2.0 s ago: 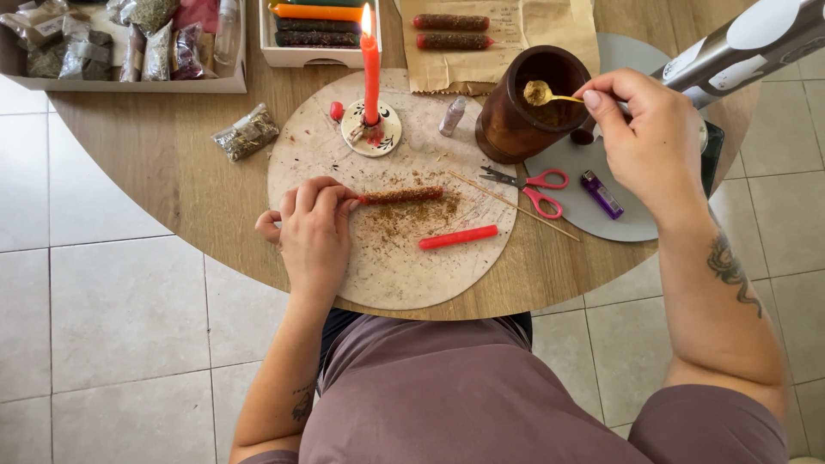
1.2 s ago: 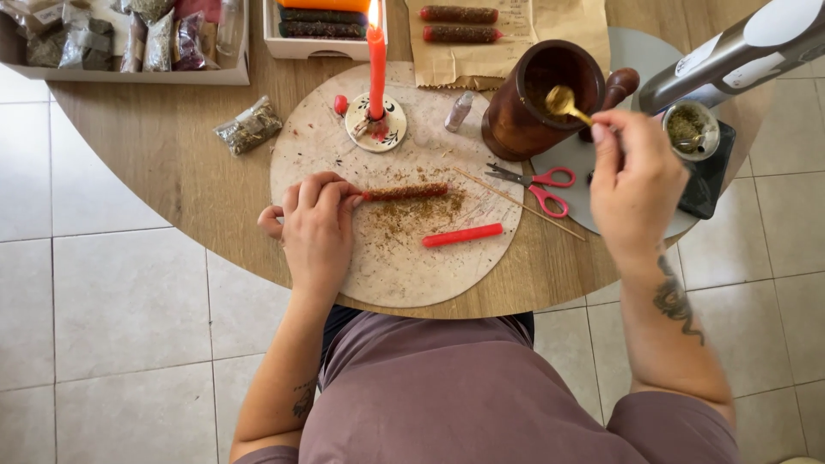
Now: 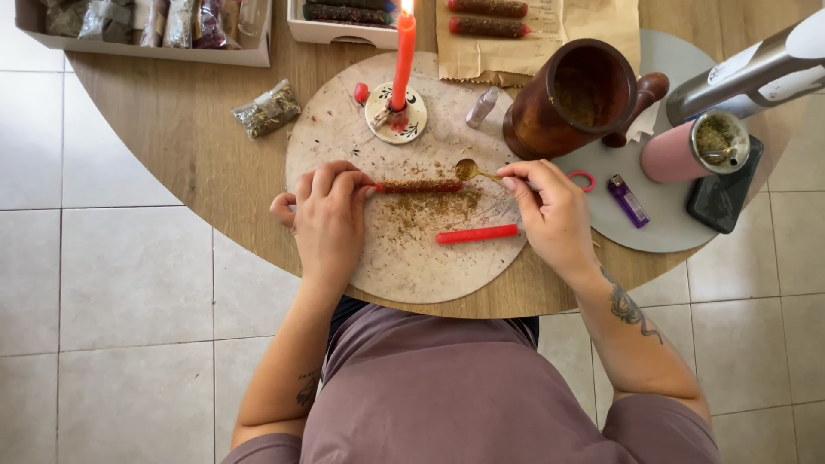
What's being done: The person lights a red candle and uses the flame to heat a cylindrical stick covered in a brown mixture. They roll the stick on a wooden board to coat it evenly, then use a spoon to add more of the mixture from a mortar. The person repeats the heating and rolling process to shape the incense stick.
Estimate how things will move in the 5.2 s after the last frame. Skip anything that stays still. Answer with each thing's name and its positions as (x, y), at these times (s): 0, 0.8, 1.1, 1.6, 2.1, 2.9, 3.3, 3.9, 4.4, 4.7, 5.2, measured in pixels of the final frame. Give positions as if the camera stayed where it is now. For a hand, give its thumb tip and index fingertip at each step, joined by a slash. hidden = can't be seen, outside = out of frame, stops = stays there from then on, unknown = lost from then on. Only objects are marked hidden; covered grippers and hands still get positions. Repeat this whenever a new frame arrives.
small gold spoon with white-wrapped handle: (490, 175) (478, 173) (472, 172) (447, 171) (429, 175) (411, 174) (412, 176) (408, 183) (452, 177) (448, 175) (438, 175)
right hand: (508, 177)/(500, 175) (493, 172)/(485, 173) (489, 170)/(480, 172) (464, 170)/(455, 171) (446, 172)/(437, 173) (428, 172)/(420, 171) (430, 174)/(421, 173) (426, 177)/(417, 176) (468, 173)/(458, 174) (468, 172)/(458, 173) (456, 173)/(446, 174)

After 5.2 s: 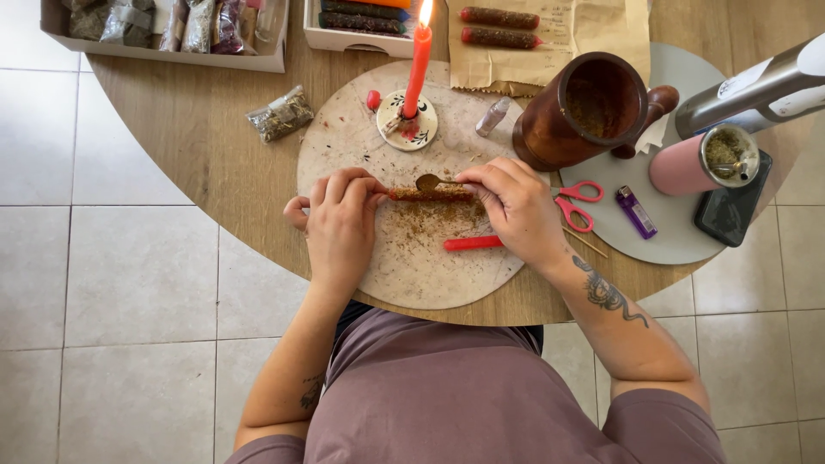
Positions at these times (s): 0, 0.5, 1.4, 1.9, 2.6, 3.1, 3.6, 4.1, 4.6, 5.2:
small gold spoon with white-wrapped handle: (450, 182) (470, 182) (449, 185) (466, 187) (498, 186) (494, 185) (604, 116) (618, 131) stops
plain red candle: (482, 242) (482, 242) (482, 242) (482, 242) (482, 242) (482, 242) (492, 230) (501, 219) (429, 66) (416, 72)
right hand: (468, 181)/(458, 181) (488, 183)/(478, 183) (467, 182)/(456, 185) (483, 187)/(473, 188) (514, 187)/(505, 187) (510, 187)/(500, 187) (615, 114)/(619, 113) (493, 234)/(491, 215) (483, 62)/(487, 51) (474, 58)/(482, 44)

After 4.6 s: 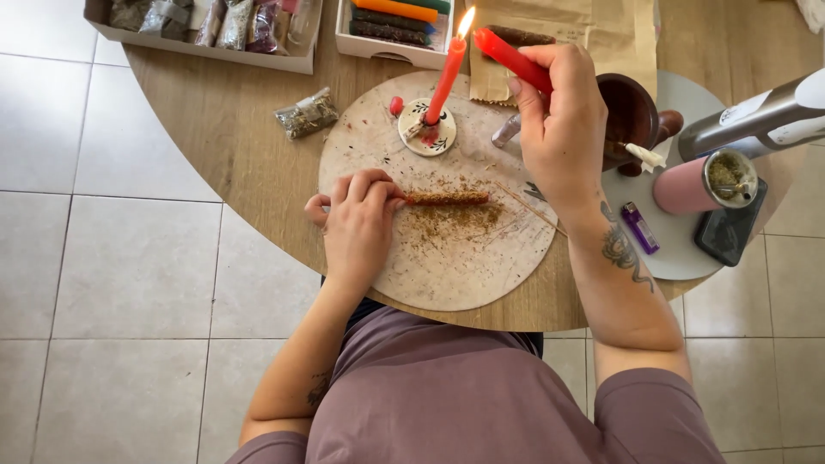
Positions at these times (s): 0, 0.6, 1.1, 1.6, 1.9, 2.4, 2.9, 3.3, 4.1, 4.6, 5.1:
plain red candle: (518, 62) (514, 57) (574, 112) (551, 191) (538, 187) (539, 184) stops
right hand: (517, 73)/(523, 64) (511, 68)/(519, 57) (562, 122)/(572, 103) (550, 190)/(554, 181) (541, 183)/(540, 178) stops

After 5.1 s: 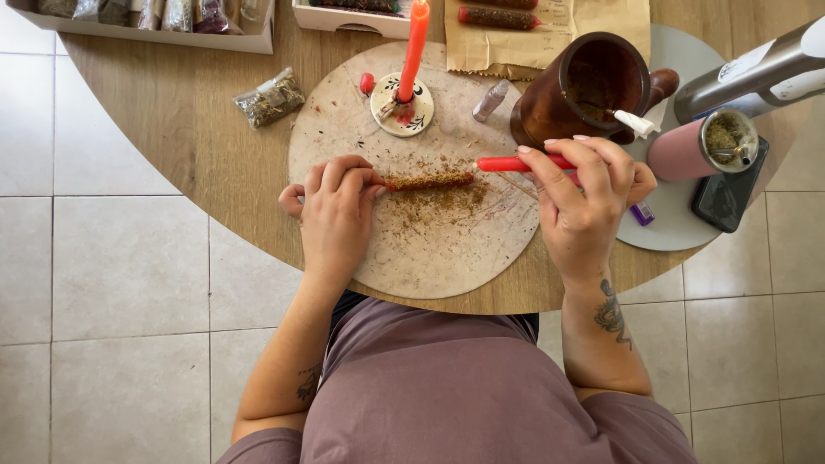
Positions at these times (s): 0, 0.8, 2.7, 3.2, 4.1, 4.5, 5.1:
plain red candle: (523, 164) (521, 165) (516, 161) (515, 161) (512, 162) stops
right hand: (526, 163)/(524, 153) (525, 164)/(523, 154) (522, 155)/(515, 151) (520, 155)/(514, 150) (516, 158)/(512, 152) (514, 158)/(511, 151) (512, 157)/(505, 151)

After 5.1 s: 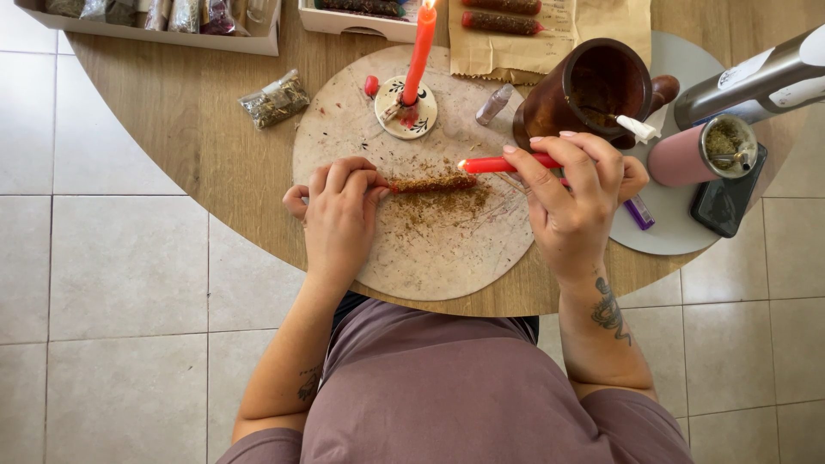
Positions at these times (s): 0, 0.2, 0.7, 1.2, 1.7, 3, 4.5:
plain red candle: (511, 164) (510, 164) (507, 163) (507, 163) (504, 164) (498, 163) (487, 163)
right hand: (517, 160)/(509, 154) (517, 159)/(509, 153) (519, 158)/(505, 154) (516, 159)/(503, 153) (513, 160)/(500, 153) (514, 157)/(494, 154) (491, 161)/(483, 152)

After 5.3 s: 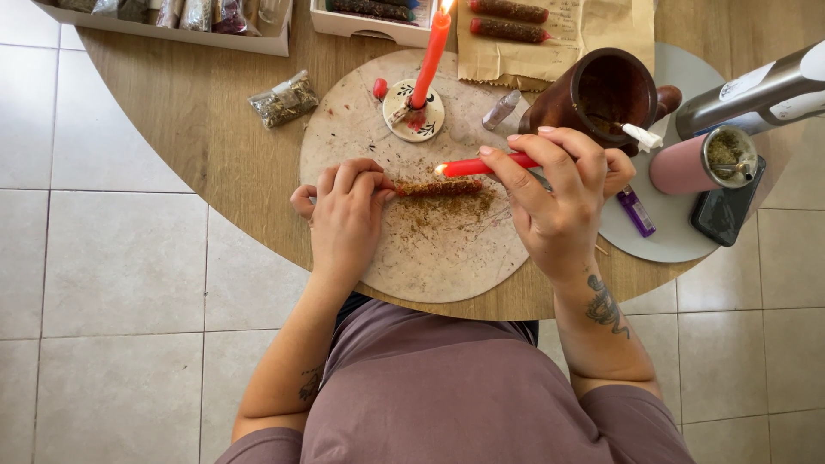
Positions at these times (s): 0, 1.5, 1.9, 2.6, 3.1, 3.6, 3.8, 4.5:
plain red candle: (489, 165) (479, 164) (474, 164) (465, 163) stops
right hand: (497, 161)/(485, 154) (486, 162)/(475, 153) (496, 159)/(466, 154) (488, 157)/(459, 152) stops

